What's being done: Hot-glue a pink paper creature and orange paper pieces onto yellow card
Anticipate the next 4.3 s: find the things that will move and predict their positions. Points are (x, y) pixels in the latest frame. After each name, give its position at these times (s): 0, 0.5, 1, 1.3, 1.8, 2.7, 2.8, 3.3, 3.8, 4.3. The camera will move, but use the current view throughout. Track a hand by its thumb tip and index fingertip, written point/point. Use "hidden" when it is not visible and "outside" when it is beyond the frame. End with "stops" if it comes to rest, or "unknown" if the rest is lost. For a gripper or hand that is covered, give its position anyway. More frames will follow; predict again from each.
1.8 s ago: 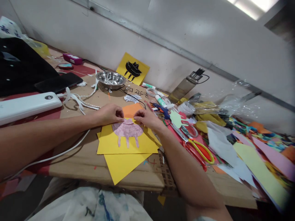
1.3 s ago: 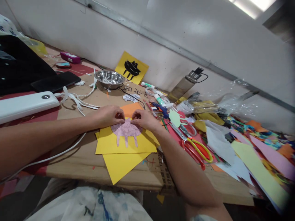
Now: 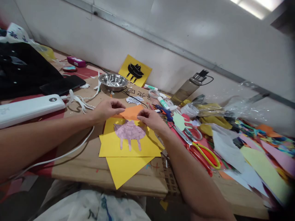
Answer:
small orange and pink paper piece: (131, 114) (132, 109) (137, 108) (137, 109) (129, 111) (129, 124) (130, 124) (129, 124) (131, 112) (133, 114)
left hand: (126, 111)/(124, 110) (131, 111)/(131, 107) (134, 120)/(136, 109) (133, 121)/(137, 110) (127, 106)/(125, 105) (126, 126)/(128, 116) (127, 126)/(128, 117) (126, 126)/(128, 117) (129, 103)/(126, 116) (132, 116)/(128, 119)
right hand: (136, 117)/(138, 117) (134, 112)/(132, 112) (139, 113)/(136, 116) (139, 115)/(138, 117) (149, 109)/(150, 112) (134, 133)/(134, 135) (136, 124)/(134, 121) (132, 123)/(131, 121) (141, 116)/(137, 118) (139, 112)/(136, 114)

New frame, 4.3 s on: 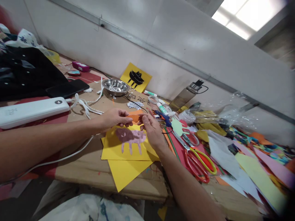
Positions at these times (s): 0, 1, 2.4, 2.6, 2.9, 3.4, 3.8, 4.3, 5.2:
small orange and pink paper piece: (135, 118) (134, 118) (128, 114) (129, 114) (129, 115) (129, 115) (128, 115) (129, 114) (129, 101)
large scissors with red and yellow handles: (189, 150) (189, 150) (189, 150) (189, 150) (189, 150) (189, 150) (194, 151) (215, 155) (165, 132)
left hand: (134, 120)/(130, 122) (134, 121)/(129, 121) (129, 115)/(126, 117) (129, 116)/(126, 117) (130, 117)/(125, 118) (130, 117)/(125, 118) (130, 117)/(125, 117) (129, 115)/(125, 116) (126, 104)/(126, 104)
right hand: (141, 116)/(138, 118) (137, 118)/(136, 124) (166, 117)/(168, 116) (164, 116)/(166, 115) (163, 116)/(166, 116) (183, 123)/(184, 123) (193, 160)/(192, 150) (208, 163)/(211, 153) unknown

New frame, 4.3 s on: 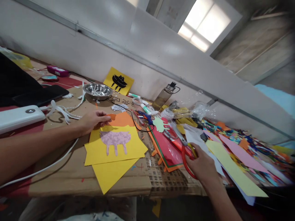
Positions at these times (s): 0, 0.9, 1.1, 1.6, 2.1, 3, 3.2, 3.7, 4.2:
small orange and pink paper piece: (112, 117) (110, 105) (112, 107) stops
large scissors with red and yellow handles: (185, 144) (141, 129) (127, 124) (125, 125) stops
left hand: (113, 118)/(109, 119) (108, 108)/(108, 108) (110, 110)/(110, 109) stops

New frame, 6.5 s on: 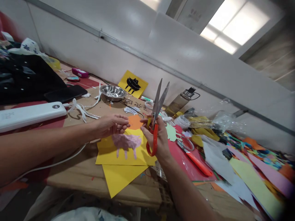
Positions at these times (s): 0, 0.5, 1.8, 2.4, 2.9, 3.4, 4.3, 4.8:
small orange and pink paper piece: (134, 122) (135, 121) (132, 129) (132, 129) (133, 128) (135, 128) (127, 111) (127, 111)
large scissors with red and yellow handles: (154, 124) (150, 123) (149, 124) (149, 124) (151, 124) (150, 129) (140, 129) (139, 129)
left hand: (128, 123)/(128, 120) (135, 122)/(134, 129) (135, 130)/(133, 131) (135, 130)/(133, 131) (135, 121)/(133, 131) (135, 126)/(133, 134) (126, 110)/(123, 112) (127, 110)/(124, 113)
right hand: (139, 128)/(146, 118) (136, 126)/(142, 120) (136, 127)/(140, 121) (136, 127)/(140, 120) (137, 127)/(142, 120) (136, 128)/(142, 119) (133, 131)/(130, 130) (133, 132)/(132, 134)

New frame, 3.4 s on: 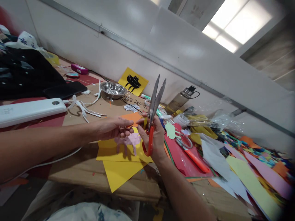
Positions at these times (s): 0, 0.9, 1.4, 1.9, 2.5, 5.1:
small orange and pink paper piece: (135, 125) (128, 108) (128, 108) (128, 108) (128, 108) (126, 107)
large scissors with red and yellow handles: (150, 126) (140, 126) (140, 125) (140, 126) (140, 126) hidden
left hand: (135, 123)/(133, 131) (127, 107)/(124, 109) (128, 107)/(124, 110) (127, 107)/(124, 110) (127, 106)/(125, 109) (125, 106)/(125, 109)
right hand: (137, 125)/(143, 116) (134, 128)/(131, 127) (134, 129)/(132, 131) unknown

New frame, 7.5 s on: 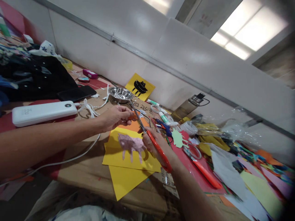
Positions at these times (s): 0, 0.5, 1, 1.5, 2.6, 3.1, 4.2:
small orange and pink paper piece: (136, 115) (134, 116) (134, 116) (134, 117) (132, 122) (131, 122) (126, 120)
right hand: (140, 135)/(138, 135) (140, 135)/(139, 137) (138, 135)/(138, 135) (136, 135)/(137, 135) (138, 130)/(141, 134) (138, 130)/(144, 137) (153, 120)/(138, 129)

